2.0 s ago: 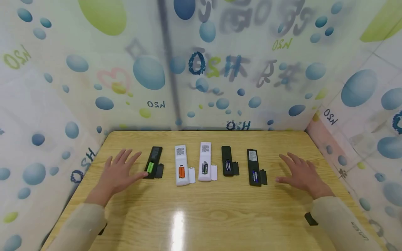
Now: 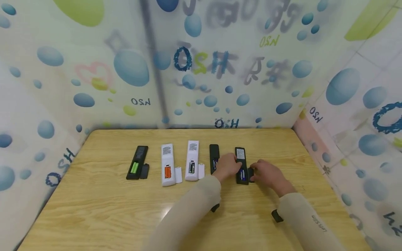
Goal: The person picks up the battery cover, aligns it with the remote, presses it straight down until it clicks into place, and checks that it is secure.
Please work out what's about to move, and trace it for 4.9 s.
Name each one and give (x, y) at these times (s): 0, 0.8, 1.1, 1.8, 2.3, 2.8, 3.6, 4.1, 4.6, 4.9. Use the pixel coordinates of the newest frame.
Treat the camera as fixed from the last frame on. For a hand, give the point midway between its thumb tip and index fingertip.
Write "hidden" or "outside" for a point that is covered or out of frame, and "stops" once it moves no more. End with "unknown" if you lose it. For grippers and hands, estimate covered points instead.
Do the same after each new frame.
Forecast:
black remote with white label: (241, 166) (243, 166) (243, 166) (243, 164) (228, 164) (213, 166) stops
black battery cover: (251, 174) (253, 178) (255, 179) (257, 177) (249, 178) (231, 179) (215, 179) (212, 181) stops
left hand: (236, 161) (239, 162) (239, 162) (238, 158) (224, 156) (209, 159) stops
right hand: (248, 173) (251, 174) (253, 174) (256, 173) (248, 174) (229, 175) (212, 176) (209, 176) stops

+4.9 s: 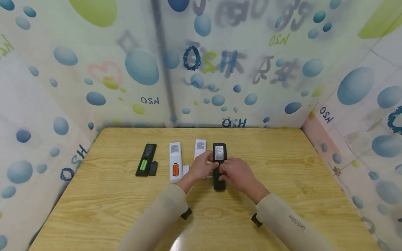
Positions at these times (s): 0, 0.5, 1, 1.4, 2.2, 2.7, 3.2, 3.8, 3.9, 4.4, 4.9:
black remote with white label: (219, 167) (220, 167) (220, 167) (220, 167) (219, 167) (220, 167) (220, 167) (220, 167) (221, 166) (232, 162) (248, 163)
black battery cover: (219, 180) (219, 180) (219, 180) (220, 179) (219, 179) (220, 180) (220, 180) (220, 180) (221, 179) (234, 175) (249, 176)
left hand: (215, 160) (215, 161) (214, 161) (215, 161) (215, 161) (216, 161) (215, 161) (215, 160) (216, 159) (227, 154) (242, 156)
right hand: (218, 177) (220, 176) (221, 172) (220, 171) (220, 171) (220, 172) (220, 172) (220, 171) (222, 170) (243, 163) (257, 160)

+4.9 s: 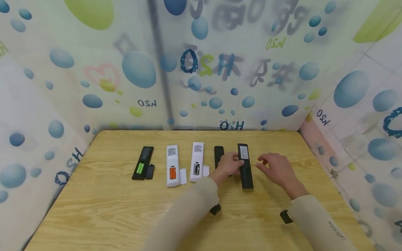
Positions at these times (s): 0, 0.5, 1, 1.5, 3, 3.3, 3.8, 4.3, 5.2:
left hand: (239, 159) (241, 163) (240, 163) (237, 158) (213, 152) (214, 152) (216, 152) (217, 151) (216, 148)
right hand: (254, 163) (256, 163) (256, 163) (253, 162) (227, 168) (226, 167) (225, 168) (227, 166) (233, 163)

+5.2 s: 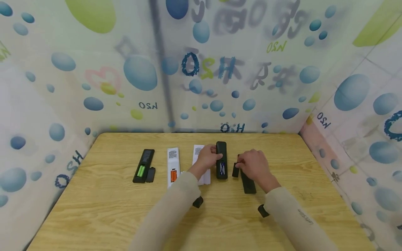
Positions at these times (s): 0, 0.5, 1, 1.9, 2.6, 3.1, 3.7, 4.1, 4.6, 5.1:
plain black remote: (222, 160) (221, 165) (219, 170) stops
black battery cover: (236, 170) (236, 174) (235, 178) (229, 180) (220, 180) stops
left hand: (217, 151) (216, 155) (215, 159) stops
right hand: (234, 165) (234, 169) (233, 172) (226, 175) (218, 173) (217, 174) (218, 174) (218, 175) (219, 175) (221, 172)

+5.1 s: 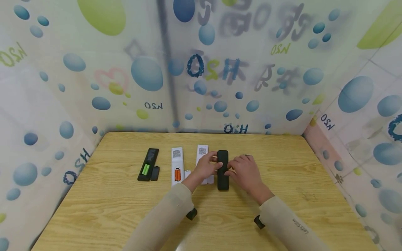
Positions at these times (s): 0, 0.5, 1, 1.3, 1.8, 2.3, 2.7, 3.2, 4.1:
plain black remote: (223, 170) (223, 170) (223, 170) (223, 170) (223, 170) (223, 170) (223, 170) (223, 171) (232, 173)
black battery cover: (223, 180) (223, 180) (223, 180) (223, 180) (223, 180) (223, 180) (223, 180) (223, 180) (233, 183)
left hand: (219, 159) (219, 159) (219, 159) (219, 158) (219, 159) (219, 159) (219, 159) (219, 159) (227, 161)
right hand: (224, 172) (225, 170) (224, 170) (224, 171) (224, 171) (223, 171) (223, 170) (223, 171) (240, 166)

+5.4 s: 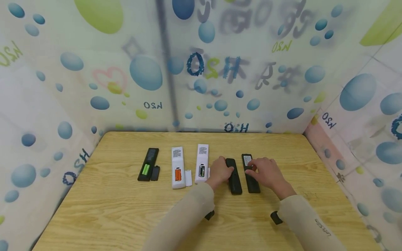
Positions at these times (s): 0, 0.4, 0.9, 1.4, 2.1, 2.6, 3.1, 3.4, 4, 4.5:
white remote with black batteries: (202, 164) (202, 164) (202, 164) (202, 164) (202, 164) (202, 164) (202, 164) (203, 164) (205, 160) (210, 161)
white battery cover: (209, 172) (209, 172) (209, 172) (209, 172) (209, 172) (209, 172) (210, 175) (211, 175) (215, 174) (223, 177)
left hand: (226, 163) (225, 163) (221, 160) (196, 153) (195, 154) (198, 157) (198, 157) (199, 157) (198, 149) (203, 150)
right hand: (244, 169) (244, 170) (239, 170) (220, 171) (208, 174) (207, 175) (209, 174) (210, 171) (214, 167) (221, 168)

